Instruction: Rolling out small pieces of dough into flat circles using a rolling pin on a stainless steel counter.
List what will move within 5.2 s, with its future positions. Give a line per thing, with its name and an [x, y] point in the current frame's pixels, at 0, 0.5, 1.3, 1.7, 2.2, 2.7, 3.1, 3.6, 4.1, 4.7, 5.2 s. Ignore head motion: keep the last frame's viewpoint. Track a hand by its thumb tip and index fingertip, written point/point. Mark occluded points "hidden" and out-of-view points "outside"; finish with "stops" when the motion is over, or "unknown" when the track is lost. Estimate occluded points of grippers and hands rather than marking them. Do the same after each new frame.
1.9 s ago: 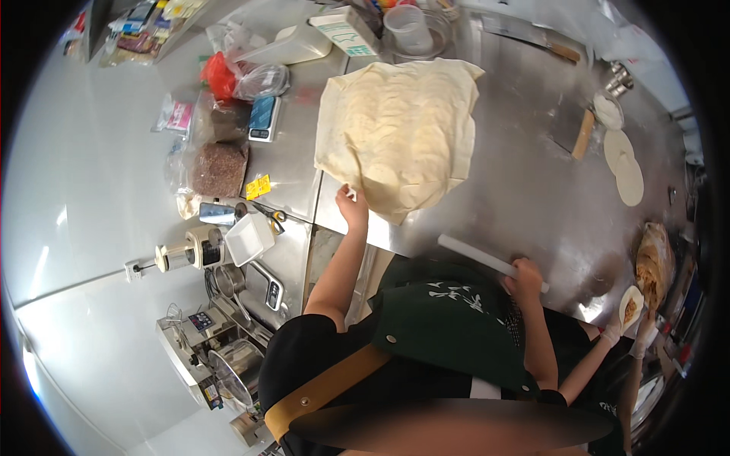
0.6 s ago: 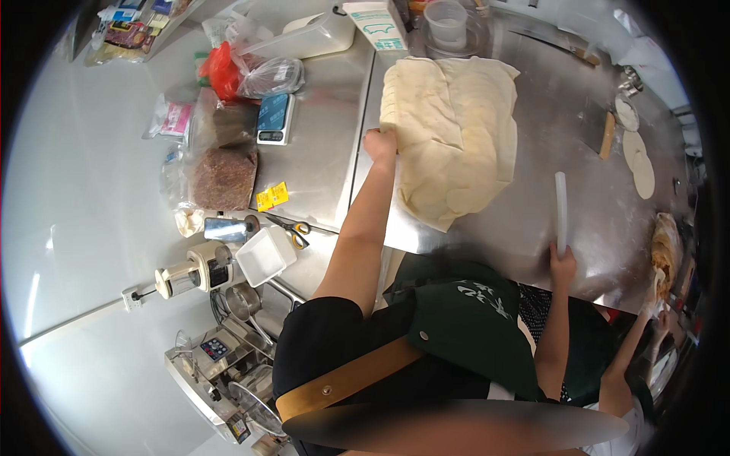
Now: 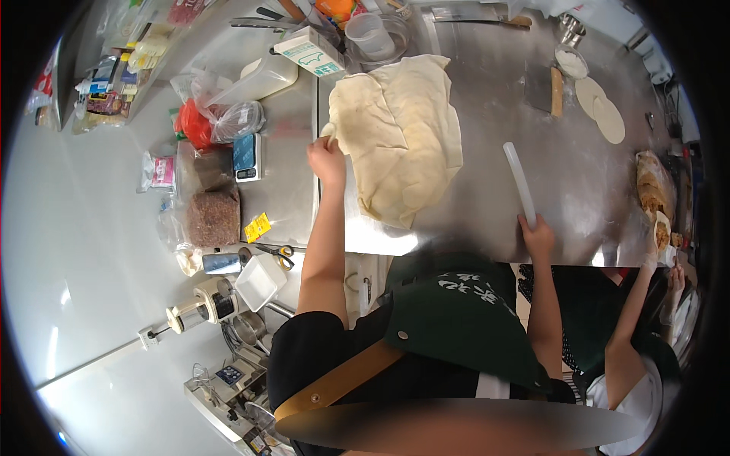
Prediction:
cream cloth cover: [397, 135] [397, 130] [383, 138] [378, 132] stops
white rolling pin: [524, 192] [525, 191] [526, 192] [524, 191] [532, 191] [534, 194] [517, 226] [513, 210] [513, 204] [513, 195] [514, 227]
round dough piece: [328, 132] [487, 148] [487, 148] [484, 149] [505, 167] [505, 131] [494, 176] [498, 186] [497, 190] stops
left hand: [332, 142]/[327, 138] [441, 136]/[431, 125] [349, 171]/[342, 168] [479, 144]/[474, 132] [507, 157]/[503, 151] [496, 128]/[489, 122] [484, 177]/[475, 166] [493, 177]/[486, 171] [495, 185]/[493, 177] stops
right hand: [520, 216]/[533, 218] [519, 215]/[533, 213] [521, 219]/[532, 217] [518, 217]/[530, 217] [521, 217]/[528, 221] [525, 220]/[526, 222] [535, 236]/[541, 226] [523, 217]/[527, 208] [513, 194]/[524, 180] [518, 184]/[531, 166] [520, 235]/[523, 220]

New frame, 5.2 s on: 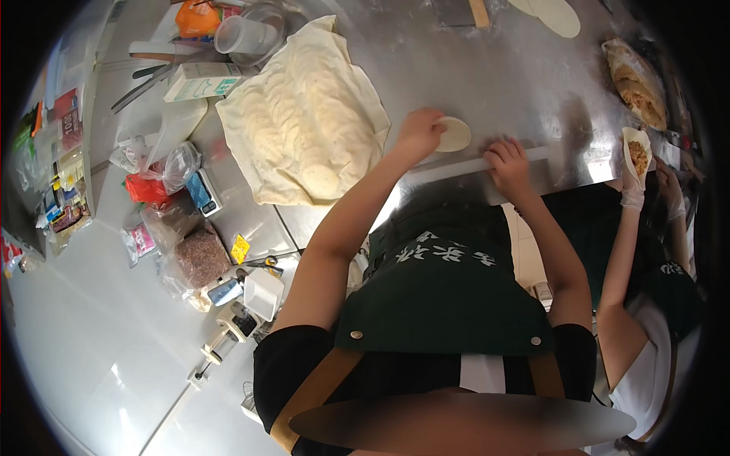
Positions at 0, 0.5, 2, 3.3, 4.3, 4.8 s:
white rolling pin: [479, 164] [470, 132] [472, 134] [484, 170] [471, 152] [479, 157]
left hand: [442, 127]/[441, 118] [428, 124]/[427, 115] [427, 120]/[427, 114] [433, 124]/[432, 116] [441, 126]/[442, 118] [432, 123]/[431, 112]
right hand: [490, 170]/[486, 154] [475, 133]/[476, 116] [474, 138]/[474, 120] [495, 175]/[494, 161] [472, 140]/[481, 111] [488, 163]/[486, 148]

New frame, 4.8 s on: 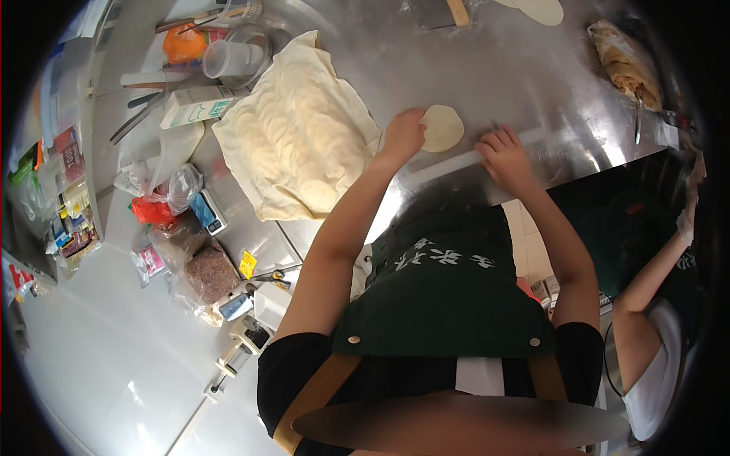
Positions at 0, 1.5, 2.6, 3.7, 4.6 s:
white rolling pin: [474, 157] [477, 165] [468, 160] [456, 153] [451, 153]
left hand: [425, 127]/[423, 116] [427, 127]/[425, 119] [441, 132]/[439, 119] [429, 126]/[430, 116] [430, 123]/[432, 112]
right hand: [484, 163]/[481, 148] [493, 168]/[489, 156] [482, 162]/[480, 139] [461, 145]/[467, 115] [457, 132]/[463, 108]

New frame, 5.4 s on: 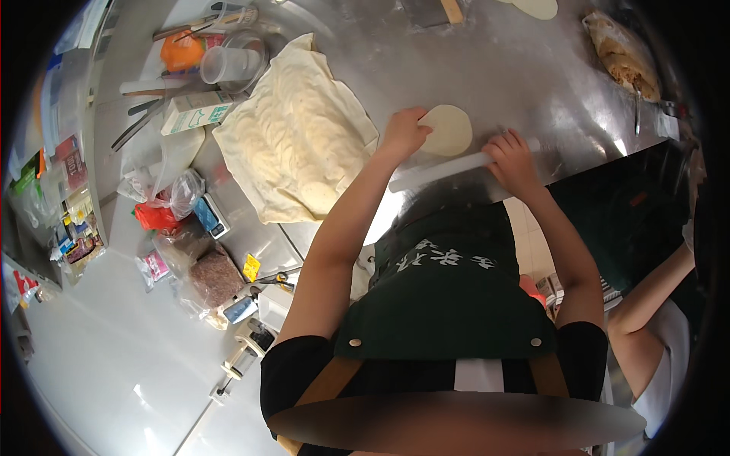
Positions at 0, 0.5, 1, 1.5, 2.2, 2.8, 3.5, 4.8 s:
white rolling pin: [465, 163] [452, 152] [458, 153] [454, 144] [439, 134] [448, 159] [431, 133] [434, 140]
round dough piece: [445, 130] [442, 127] [444, 128] [432, 124] [426, 127] [430, 131] stops
left hand: [429, 129]/[427, 120] [427, 123]/[430, 113] [432, 123]/[435, 111] [411, 127]/[412, 116] [420, 119]/[421, 109] [418, 137]/[414, 123] [425, 126]/[419, 117] [428, 126]/[424, 115]
right hand: [488, 166]/[487, 150] [471, 131]/[476, 106] [475, 149]/[478, 123] [475, 146]/[474, 129] [445, 114]/[449, 84] [480, 160]/[476, 144] [443, 108]/[446, 82] [444, 105]/[449, 76]

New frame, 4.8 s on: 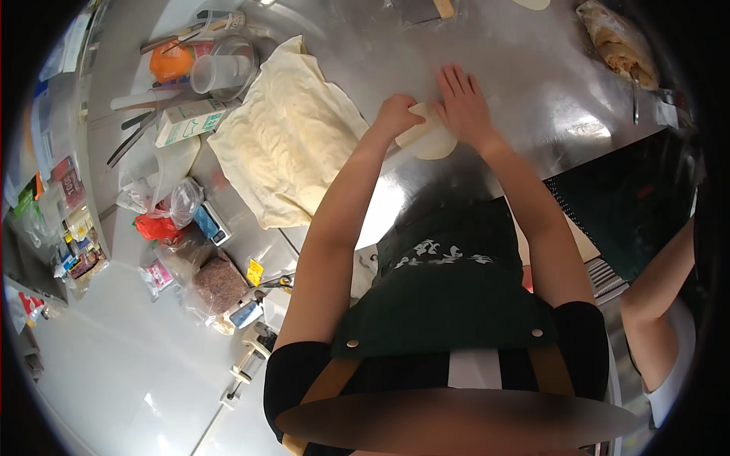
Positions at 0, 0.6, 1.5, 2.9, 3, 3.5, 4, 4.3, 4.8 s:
white rolling pin: [428, 137] [452, 156] [435, 143] [440, 127] [445, 147] [458, 165] [446, 141] [439, 127] [460, 165]
round dough piece: [428, 132] [428, 123] stops
right hand: [437, 101]/[439, 71] [481, 153]/[477, 138] [448, 118]/[455, 86] [444, 103]/[449, 74] [461, 130]/[465, 99] [492, 162]/[490, 147] [456, 120]/[459, 93] [442, 94]/[443, 64] [495, 167]/[494, 152]

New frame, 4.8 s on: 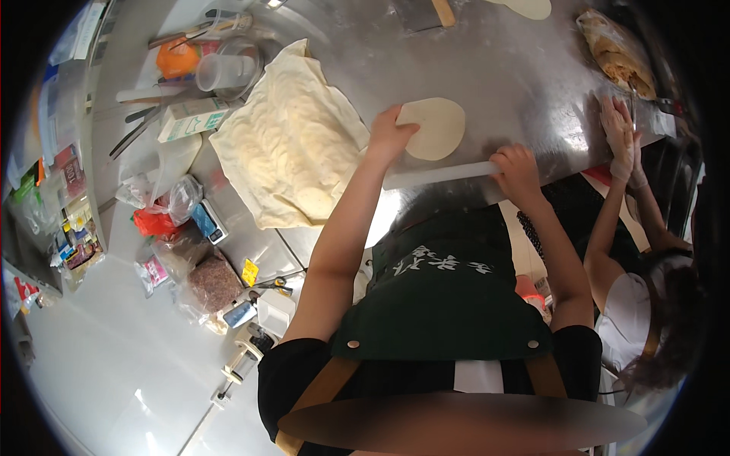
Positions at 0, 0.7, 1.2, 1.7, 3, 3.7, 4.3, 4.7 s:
white rolling pin: [459, 172] [446, 122] [458, 166] [437, 146] [447, 161] [426, 128] [464, 180] [443, 142]
left hand: [418, 127]/[413, 113] [430, 117]/[425, 111] [436, 131]/[433, 119] [409, 124]/[411, 116] [410, 134]/[412, 121] [427, 113]/[425, 103] [421, 128]/[418, 117] [424, 117]/[416, 109]
right hand: [493, 175]/[493, 160] [444, 97]/[447, 70] [484, 168]/[480, 153] [463, 141]/[461, 120] [483, 153]/[479, 141] [438, 97]/[443, 69] [495, 181]/[495, 166] [456, 131]/[459, 111]

